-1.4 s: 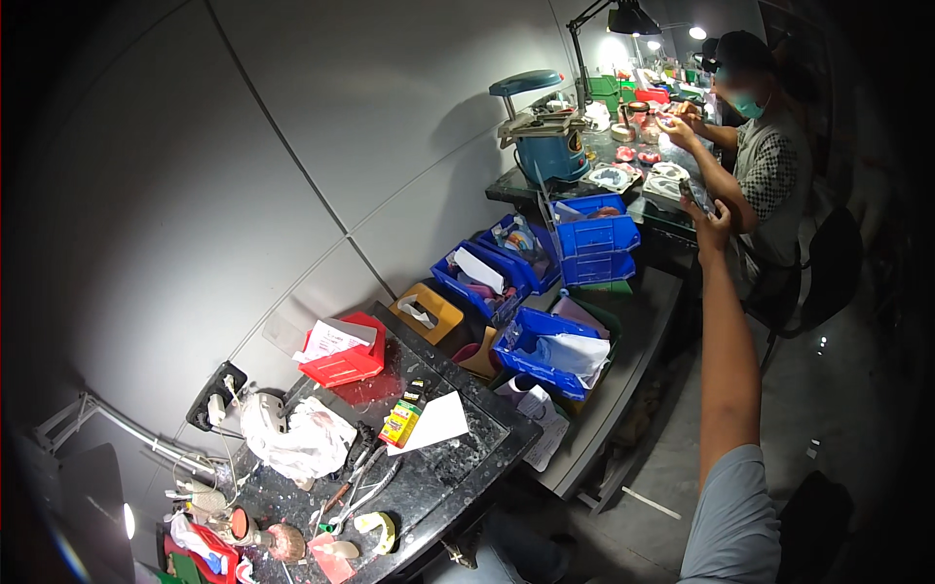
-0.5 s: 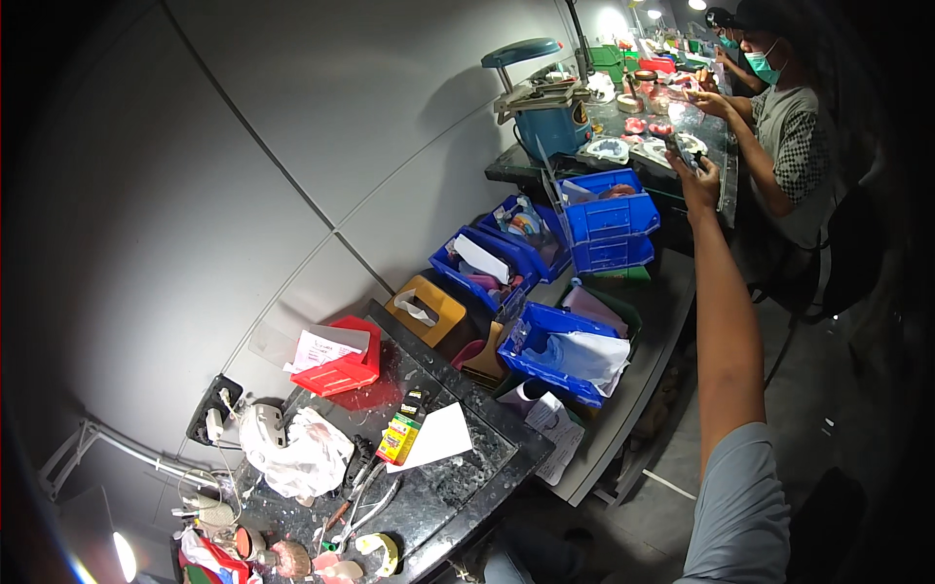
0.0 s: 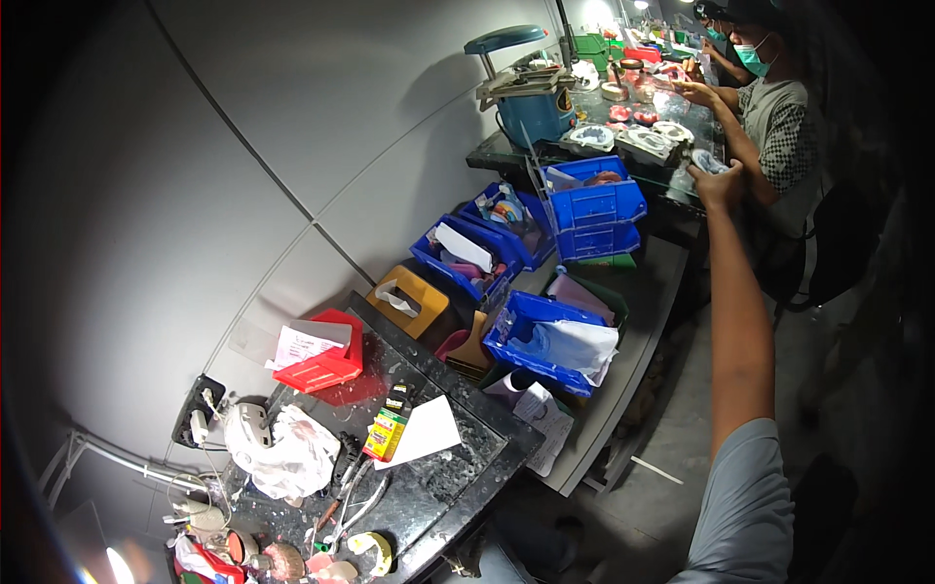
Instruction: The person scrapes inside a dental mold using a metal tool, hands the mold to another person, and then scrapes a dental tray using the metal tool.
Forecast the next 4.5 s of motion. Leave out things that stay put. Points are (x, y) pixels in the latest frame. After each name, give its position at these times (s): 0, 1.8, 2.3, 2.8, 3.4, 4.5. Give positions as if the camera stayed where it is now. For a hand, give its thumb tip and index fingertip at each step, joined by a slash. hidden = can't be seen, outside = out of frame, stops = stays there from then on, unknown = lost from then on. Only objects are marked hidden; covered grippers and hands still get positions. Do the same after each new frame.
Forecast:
yellow dental mold: (374, 550) (374, 550) (374, 550) (386, 536) (429, 511) outside

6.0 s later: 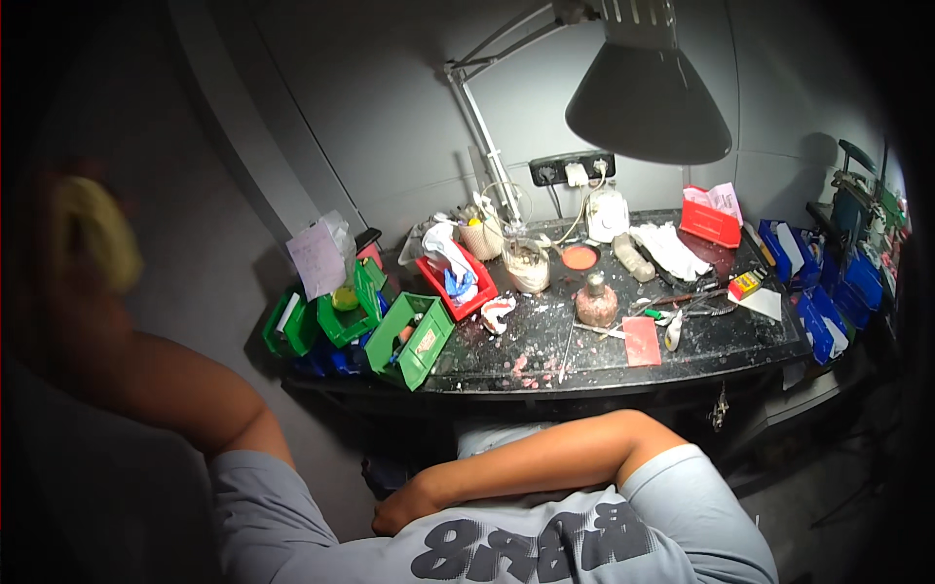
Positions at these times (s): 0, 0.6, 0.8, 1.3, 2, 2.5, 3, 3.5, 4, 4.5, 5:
yellow dental mold: (96, 231) (540, 361) (556, 346) (528, 339) (525, 342) (522, 339) (522, 341) (537, 340) (533, 335) (534, 352) (538, 357)
flat metal scraping knife: (599, 330) (599, 330) (599, 330) (599, 330) (599, 330) (599, 330) (599, 330) (599, 330) (591, 336) (628, 312) (642, 317)
small white glue bottle: (673, 333) (673, 333) (689, 339) (717, 324) stops
pink wax sheet: (641, 340) (641, 340) (641, 340) (641, 340) (645, 341) (765, 317) (762, 333) stops
left hand: (86, 187)/(95, 167) (518, 332)/(539, 326) (534, 340)/(549, 312) (518, 341)/(519, 310) (516, 340)/(514, 317) (514, 336)/(513, 316) (519, 348)/(516, 316) (528, 343)/(528, 311) (525, 342)/(521, 305) (542, 388)/(522, 313) (515, 364)/(530, 320)
right hand: (404, 546)/(398, 536) (662, 339)/(679, 299) (685, 339)/(695, 325) (714, 314)/(739, 282) (642, 358)/(673, 335) (755, 333)/(783, 313) (761, 326)/(783, 310) (655, 311)/(653, 301) (618, 339)/(615, 331) (630, 319)/(623, 303) (681, 305)/(653, 309)

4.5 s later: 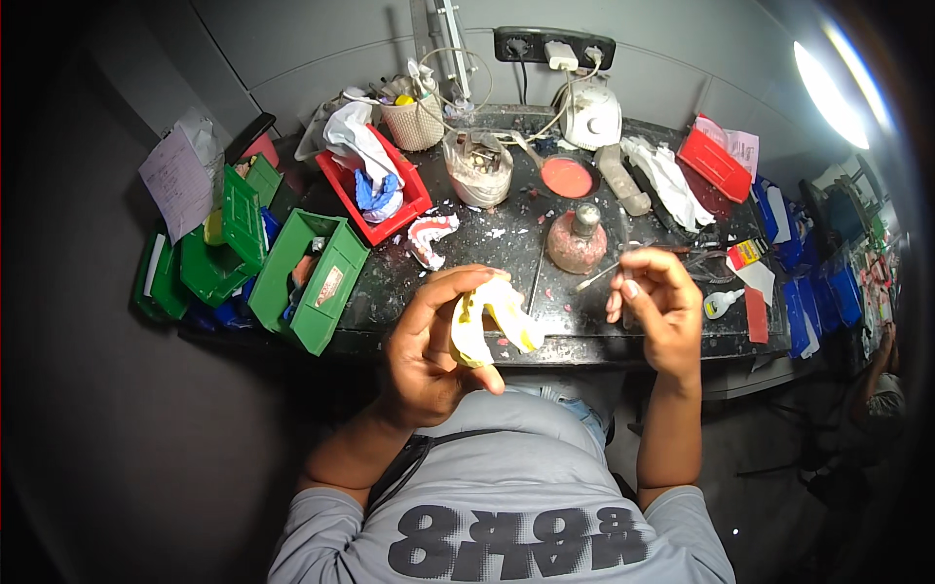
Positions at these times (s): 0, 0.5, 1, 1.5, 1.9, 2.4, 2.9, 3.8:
yellow dental mold: (491, 318) (499, 332) (511, 352) (509, 357) (504, 346) (503, 328) (500, 314) (520, 357)
flat metal scraping knife: (643, 289) (670, 313) (649, 325) (625, 387) (608, 385) (604, 357) (643, 369) (629, 376)
left hand: (510, 396)/(482, 272) (481, 400)/(489, 274) (532, 418)/(523, 299) (539, 410)/(517, 306) (538, 395)/(502, 305) (534, 366)/(495, 293) (529, 351)/(490, 277) (538, 424)/(520, 312)
right hand: (630, 282)/(623, 257) (708, 292)/(672, 286) (628, 328)/(624, 314) (570, 371)/(575, 361) (558, 359)/(561, 349) (559, 339)/(551, 336) (590, 334)/(582, 326) (584, 358)/(582, 349)

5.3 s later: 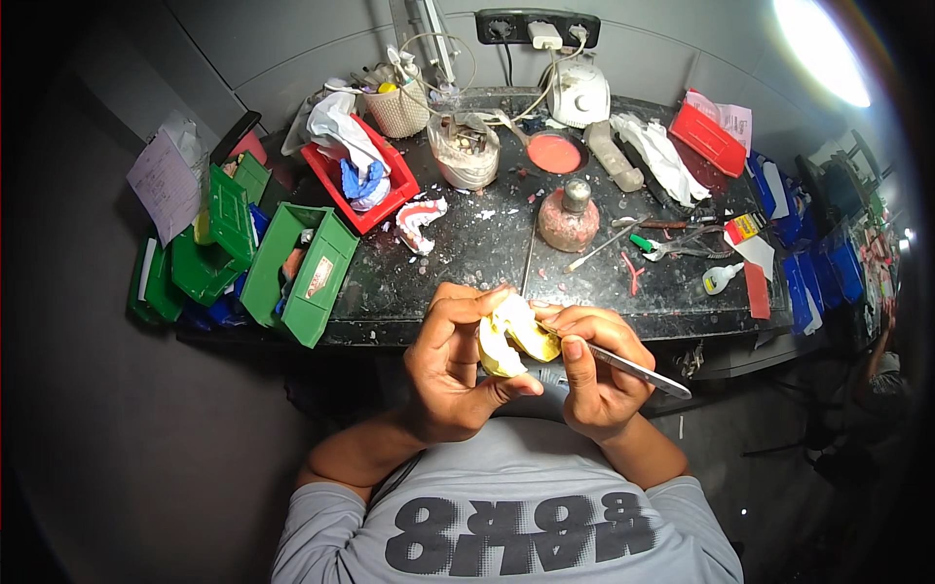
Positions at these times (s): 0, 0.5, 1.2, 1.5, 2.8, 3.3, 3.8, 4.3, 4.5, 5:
yellow dental mold: (514, 334) (507, 365) (480, 352) (480, 353) (491, 349) (489, 363) (490, 361) (497, 352) (498, 354) (512, 384)
flat metal scraping knife: (617, 362) (632, 387) (620, 375) (615, 368) (611, 363) (602, 374) (588, 381) (591, 365) (599, 362) (651, 360)
left hand: (538, 392)/(504, 293) (516, 436)/(495, 311) (417, 308)/(507, 315) (434, 303)/(505, 325) (454, 300)/(512, 326) (477, 288)/(519, 341) (474, 289)/(517, 334) (483, 288)/(522, 328) (481, 294)/(523, 327) (498, 396)/(519, 334)
right hand: (568, 331)/(562, 326) (587, 368)/(585, 357) (566, 360)/(566, 350) (552, 356)/(556, 345) (553, 350)/(553, 344) (535, 365)/(541, 353) (520, 368)/(527, 360) (528, 355)/(533, 352) (535, 361)/(539, 359) (600, 361)/(597, 354)

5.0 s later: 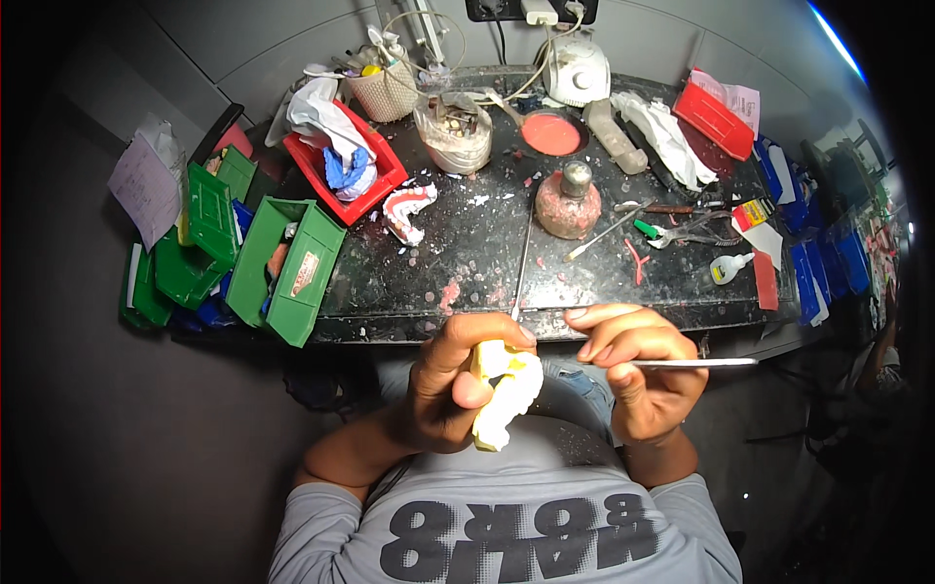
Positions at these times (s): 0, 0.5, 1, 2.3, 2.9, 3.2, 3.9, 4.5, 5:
yellow dental mold: (505, 390) (498, 374) (501, 369) (489, 403) (461, 377) (456, 387) (462, 380) (464, 374) (457, 369)
flat metal scraping knife: (657, 364) (610, 412) (607, 403) (640, 403) (599, 454) (579, 473) (573, 471) (576, 459) (567, 465)
left hand: (490, 405)/(514, 333) (517, 380)/(500, 323) (517, 373)/(503, 323) (499, 478)/(497, 426) (485, 440)/(471, 378) (480, 460)/(459, 400) (479, 452)/(466, 384) (479, 440)/(474, 371) (478, 434)/(465, 364)
right hand: (601, 364)/(598, 355) (533, 385)/(543, 375) (537, 377)/(540, 370) (585, 409)/(576, 391) (517, 431)/(523, 409) (505, 436)/(517, 418) (508, 426)/(523, 409) stops

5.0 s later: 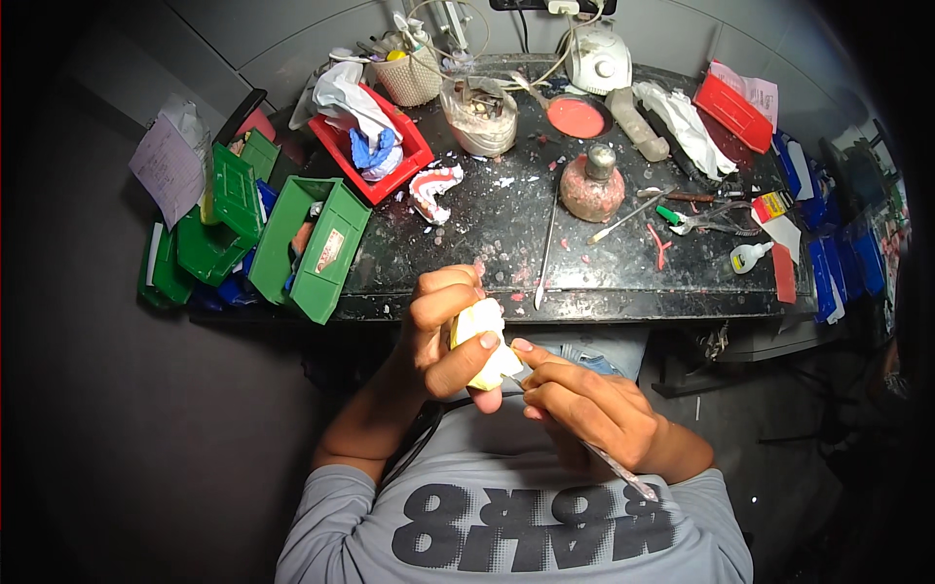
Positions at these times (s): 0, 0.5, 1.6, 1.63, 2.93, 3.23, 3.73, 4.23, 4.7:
yellow dental mold: (484, 343) (474, 321) (513, 301) (515, 303) (512, 296) (512, 293) (537, 296) (526, 280) (529, 311)
flat metal scraping knife: (589, 445) (634, 396) (627, 369) (626, 371) (618, 343) (615, 337) (623, 354) (647, 349) (614, 399)
left hand: (502, 411)/(492, 338) (470, 359)/(467, 293) (488, 252)/(547, 275) (491, 253)/(550, 278) (495, 253)/(544, 279) (494, 253)/(543, 276) (512, 263)/(564, 266) (511, 271)/(524, 213) (509, 334)/(569, 272)
right hand: (529, 400)/(542, 382) (567, 382)/(565, 367) (559, 345)/(565, 325) (560, 342)/(566, 321) (561, 327)/(561, 314) (560, 334)/(557, 320) (551, 339)/(573, 299) (603, 318)/(604, 280) (563, 378)/(577, 348)

